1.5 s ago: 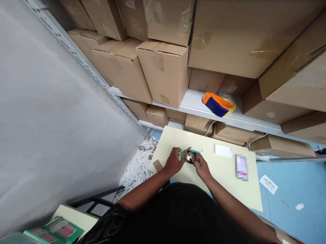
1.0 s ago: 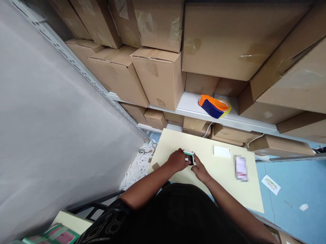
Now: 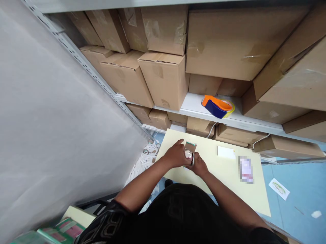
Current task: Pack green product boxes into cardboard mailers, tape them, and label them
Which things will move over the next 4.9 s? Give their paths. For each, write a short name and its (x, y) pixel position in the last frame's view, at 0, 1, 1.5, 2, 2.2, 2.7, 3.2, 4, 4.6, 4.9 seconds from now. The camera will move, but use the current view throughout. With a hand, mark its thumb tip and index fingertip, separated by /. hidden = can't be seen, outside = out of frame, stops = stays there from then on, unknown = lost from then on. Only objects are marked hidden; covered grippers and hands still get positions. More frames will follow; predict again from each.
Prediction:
green product box: (190, 154) (203, 151) (203, 151) (203, 151) (203, 151) (203, 151) (203, 151) (198, 148) (200, 159) (200, 160)
pink tumbler: (188, 155) (196, 162) (196, 164) (195, 164) (195, 162) (195, 162) (203, 168) (238, 186) (214, 148) (206, 153)
left hand: (188, 161)/(187, 153) (197, 159)/(190, 148) (198, 162)/(194, 154) (196, 160)/(194, 152) (200, 165)/(194, 154) (199, 163)/(194, 153) (204, 160)/(206, 163) (203, 134)/(201, 136) (195, 152)/(194, 154) (194, 157)/(194, 159)
right hand: (187, 165)/(191, 155) (203, 174)/(202, 164) (203, 178)/(199, 168) (197, 179)/(196, 169) (195, 180)/(200, 166) (200, 171)/(203, 162) (215, 153)/(212, 147) (250, 175)/(251, 173) (222, 144)/(228, 137) (204, 154)/(210, 144)

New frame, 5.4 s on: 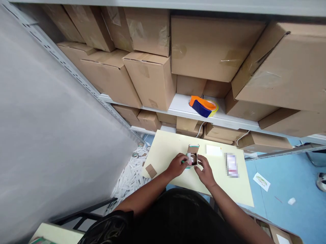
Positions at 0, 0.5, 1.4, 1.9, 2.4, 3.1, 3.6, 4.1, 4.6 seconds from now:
green product box: (192, 159) (191, 161) (191, 159) (190, 160) (190, 161) (176, 148) (168, 138) stops
left hand: (187, 163)/(187, 161) (189, 164)/(192, 158) (187, 165)/(191, 161) (186, 167)/(189, 163) (187, 171)/(182, 158) (172, 157)/(173, 146) (165, 144)/(165, 137) (159, 158)/(159, 153) (158, 170)/(159, 165)
right hand: (195, 165)/(197, 156) (191, 165)/(193, 158) (195, 165)/(192, 158) (192, 166)/(191, 161) (196, 162)/(195, 157) (177, 156)/(178, 145) (169, 144)/(172, 136) (188, 144)/(189, 139) (204, 116)/(206, 110)

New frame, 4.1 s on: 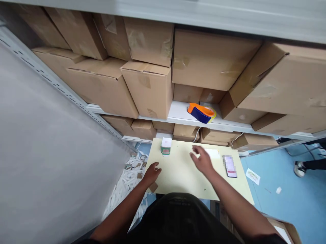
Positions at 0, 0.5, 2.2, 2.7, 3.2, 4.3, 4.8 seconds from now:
orange and blue tape dispenser: (201, 113) (201, 113) hidden (205, 167) stops
left hand: (160, 168)/(159, 163) (161, 182)/(162, 177) unknown
right hand: (191, 152)/(191, 146) (204, 122)/(206, 116) unknown

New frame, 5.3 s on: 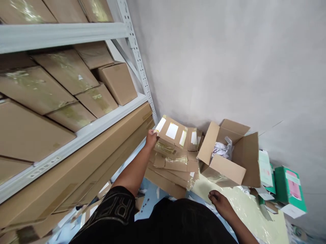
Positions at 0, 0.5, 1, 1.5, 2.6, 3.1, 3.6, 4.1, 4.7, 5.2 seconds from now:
cardboard mailer with white labels: (171, 136) (171, 140) (232, 207) outside hidden hidden hidden hidden hidden hidden
left hand: (158, 132)/(155, 131) (145, 137)/(144, 137) (183, 174)/(186, 170) outside unknown
right hand: (209, 195)/(209, 197) (193, 183)/(193, 174) outside/(261, 232) unknown

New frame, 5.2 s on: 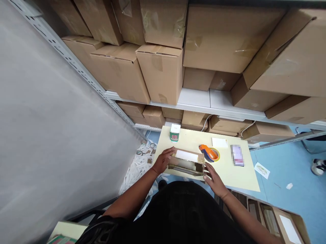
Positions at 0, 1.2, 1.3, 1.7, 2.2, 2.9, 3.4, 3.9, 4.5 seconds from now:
orange and blue tape dispenser: (209, 153) (209, 153) (209, 153) (209, 152) (215, 152) (189, 161) (194, 161) (190, 161) (191, 160)
cardboard mailer with white labels: (186, 162) (187, 162) (186, 161) (189, 160) (189, 162) (183, 169) (186, 167) (190, 165) (190, 166)
left hand: (170, 156)/(176, 152) (175, 164)/(178, 158) (176, 163)/(179, 158) (179, 163)/(183, 162) (181, 158)/(182, 160) (176, 157)/(178, 159) (165, 153)/(168, 155) (173, 158)/(173, 157) (183, 166)/(182, 150)
right hand: (205, 175)/(204, 163) (199, 168)/(200, 161) (199, 167)/(200, 159) (207, 157)/(208, 153) (216, 154)/(216, 158) (186, 158)/(192, 164) (190, 157)/(198, 163) (185, 157)/(194, 161) (185, 159)/(193, 159)

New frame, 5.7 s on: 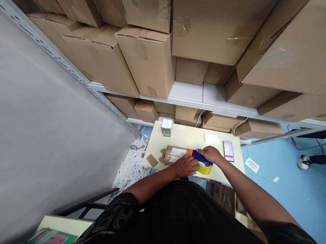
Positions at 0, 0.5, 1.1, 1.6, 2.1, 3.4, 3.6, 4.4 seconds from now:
orange and blue tape dispenser: (202, 160) (200, 160) (197, 160) (193, 157) (224, 162) (207, 156) stops
left hand: (196, 174)/(199, 170) (198, 166)/(199, 150) (182, 157)/(182, 145) (176, 153)/(178, 144) (176, 152)/(177, 143) (170, 167)/(167, 152) (170, 160)/(168, 152) unknown
right hand: (196, 149)/(203, 157) (197, 162)/(201, 160) (195, 161)/(202, 163) (191, 155)/(199, 158) (219, 159)/(229, 164) (200, 165)/(201, 155) (195, 164)/(195, 157) (195, 165)/(193, 161)

